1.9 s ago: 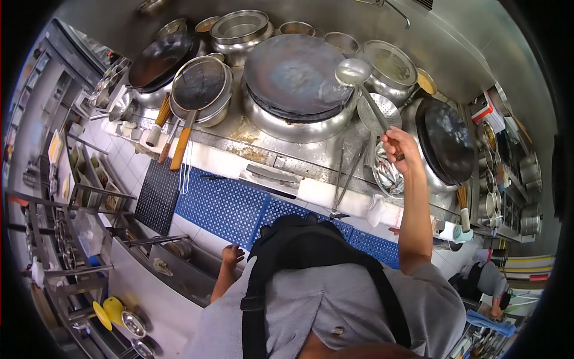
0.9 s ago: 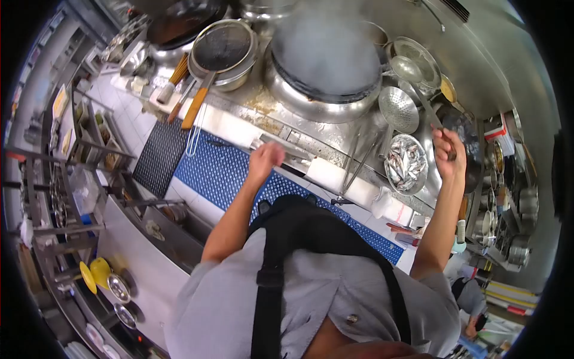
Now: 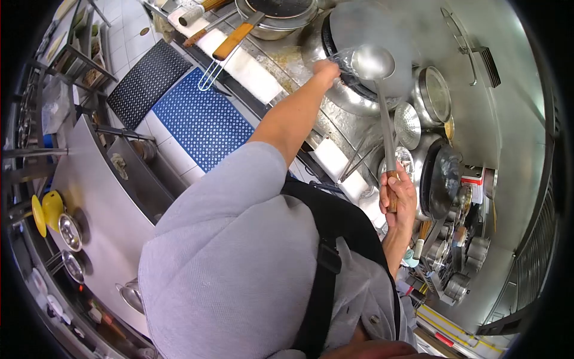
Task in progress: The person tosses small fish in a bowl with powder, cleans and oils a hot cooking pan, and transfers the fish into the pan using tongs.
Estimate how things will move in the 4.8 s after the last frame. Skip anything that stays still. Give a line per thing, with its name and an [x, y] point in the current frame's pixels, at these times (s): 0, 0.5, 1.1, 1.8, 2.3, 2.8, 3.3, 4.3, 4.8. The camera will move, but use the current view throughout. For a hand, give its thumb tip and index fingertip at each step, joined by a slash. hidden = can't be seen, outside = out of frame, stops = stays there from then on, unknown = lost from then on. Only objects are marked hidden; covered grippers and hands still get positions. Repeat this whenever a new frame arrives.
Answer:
long steel ladle: [384, 112] [426, 120] [455, 126] [447, 130] [403, 114] [444, 124] [452, 124] [409, 118] [416, 108]
left hand: [335, 64]/[335, 63] [356, 83]/[358, 79] [370, 71]/[369, 65] [341, 88]/[344, 92] [350, 68]/[347, 58] [375, 74]/[379, 62] [362, 89]/[367, 71] [358, 59]/[352, 59] [272, 37]/[264, 20]
right hand: [392, 179]/[393, 161] [411, 173]/[419, 161] [442, 142]/[444, 139] [453, 171]/[448, 171] [403, 184]/[403, 163] [424, 167]/[432, 157] [450, 136]/[448, 135] [408, 196]/[408, 174] [398, 169]/[407, 154]

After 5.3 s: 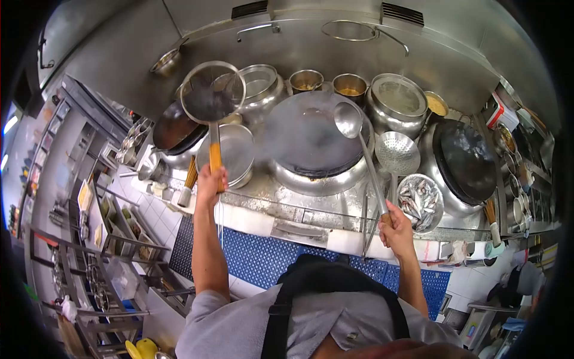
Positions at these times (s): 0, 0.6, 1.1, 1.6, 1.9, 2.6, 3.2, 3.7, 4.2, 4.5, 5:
long steel ladle: [367, 157] [402, 141] [425, 110] [425, 116] [391, 146] [338, 199] [387, 126] [409, 114] [383, 151] [342, 189] [336, 178]
dark mesh strainer with wooden handle: [213, 103] [311, 9] [352, 25] hidden hidden hidden hidden [355, 33] stops
left hand: [223, 169]/[220, 166] [312, 40]/[306, 31] [356, 42]/[359, 44] [329, 70]/[336, 72] [298, 187]/[304, 191] [302, 169]/[301, 170] [305, 175]/[304, 172] [309, 172]/[309, 172] [292, 177]/[298, 181] [287, 165]/[295, 171] [314, 171]/[311, 173]
right hand: [381, 225]/[387, 202] [409, 209]/[414, 190] [425, 139]/[424, 134] [437, 131]/[436, 134] [425, 180]/[420, 181] [365, 266]/[367, 239] [391, 170]/[394, 158] [416, 126]/[416, 125] [419, 179]/[415, 180] [384, 233]/[373, 225] [363, 225]/[362, 206]

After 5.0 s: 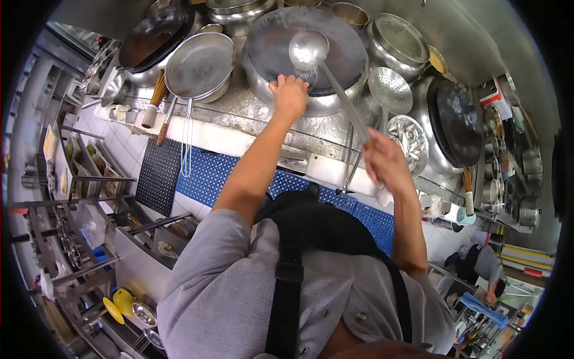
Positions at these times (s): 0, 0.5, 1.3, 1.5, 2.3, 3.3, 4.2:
long steel ladle: [339, 92] [412, 52] [413, 54] [386, 58] [326, 64] [486, 185] [480, 182]
left hand: [306, 85]/[301, 87] [304, 85]/[300, 87] [323, 51]/[327, 53] [322, 55]/[324, 55] [302, 82]/[298, 83] [299, 86]/[290, 83] [271, 103]/[262, 95]
right hand: [367, 151]/[364, 130] [414, 86]/[414, 75] [435, 95]/[432, 95] [412, 109]/[402, 98] [324, 92]/[326, 89] [479, 215]/[482, 211] [473, 209]/[468, 211]

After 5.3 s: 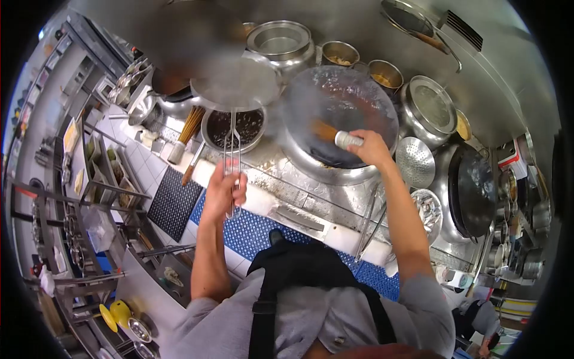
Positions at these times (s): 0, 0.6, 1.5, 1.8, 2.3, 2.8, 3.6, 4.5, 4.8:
fine mesh skimmer with wire handle: [234, 85] [286, 47] [232, 117] stops
bamboo wok brush with white handle: [336, 136] [348, 116] [328, 136] [345, 128] [362, 108] [339, 146] [353, 160] [371, 205] [352, 189]
left hand: [237, 173]/[237, 163] [276, 94]/[276, 90] [216, 207]/[210, 198] [291, 169]/[294, 166] [318, 154]/[323, 157] [304, 155]/[313, 159] [305, 138]/[312, 140] [297, 152]/[299, 164] [300, 154]/[302, 170]
right hand: [351, 148]/[353, 135] [365, 125]/[366, 115] [349, 151]/[347, 136] [352, 143]/[357, 132] [374, 127]/[375, 112] [367, 165]/[360, 145] [376, 182]/[376, 165] [381, 245]/[387, 227] [365, 227]/[373, 210]

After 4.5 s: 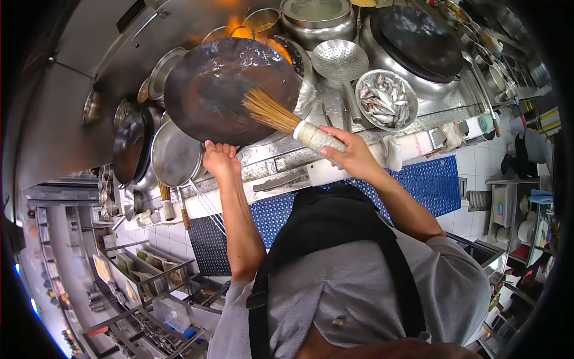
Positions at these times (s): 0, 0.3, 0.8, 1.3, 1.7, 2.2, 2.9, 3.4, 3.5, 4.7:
large dark wok: [233, 92] [232, 90] [223, 90] [218, 89] [238, 84] [232, 85] [235, 86] [230, 87] [233, 87] [226, 86]
bamboo wok brush with white handle: [295, 127] [273, 128] [249, 143] [249, 127] [210, 25] [237, 44] [264, 74] [275, 43] [246, 47] [258, 91]
left hand: [207, 141]/[213, 147] [203, 141]/[212, 150] [187, 146]/[195, 158] [204, 153]/[211, 163] [230, 122]/[238, 122] [256, 120]/[254, 125] [255, 122]/[254, 128] [249, 120]/[246, 121] [256, 121]/[252, 124] [236, 123]/[236, 122]
right hand: [322, 152]/[321, 132] [298, 148]/[298, 129] [268, 165]/[268, 143] [268, 143]/[267, 125] [224, 37]/[217, 20] [249, 54]/[249, 43] [271, 74]/[263, 63] [283, 46]/[270, 37] [258, 56]/[254, 45] [272, 81]/[259, 78]

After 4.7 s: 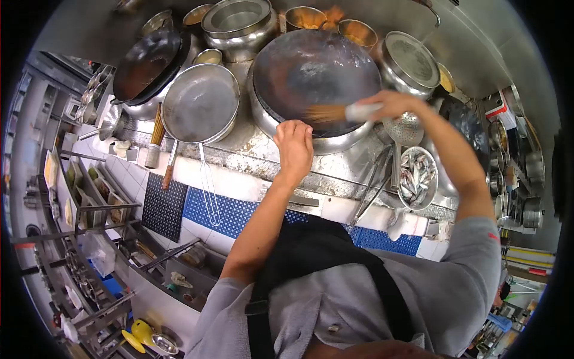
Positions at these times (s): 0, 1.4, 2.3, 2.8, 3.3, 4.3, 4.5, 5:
large dark wok: [317, 83] [320, 80] [386, 107] [394, 116] stops
bamboo wok brush with white handle: [344, 112] [298, 102] [485, 215] [475, 212] stops
pink cloth: hidden hidden hidden hidden [431, 245] [442, 254] [437, 250] [432, 242]
left hand: [311, 131]/[309, 129] [328, 134]/[316, 135] [379, 171]/[376, 168] [412, 246]/[406, 238] [419, 263]/[423, 260] [443, 265]/[441, 266] [434, 259]/[433, 259] [443, 264]/[436, 260]
right hand: [371, 119]/[355, 102] [322, 125]/[312, 101] [481, 231]/[487, 229] [477, 240]/[479, 235] [425, 256]/[426, 251] [429, 265]/[429, 259] [427, 260]/[429, 250] [428, 248]/[426, 248]

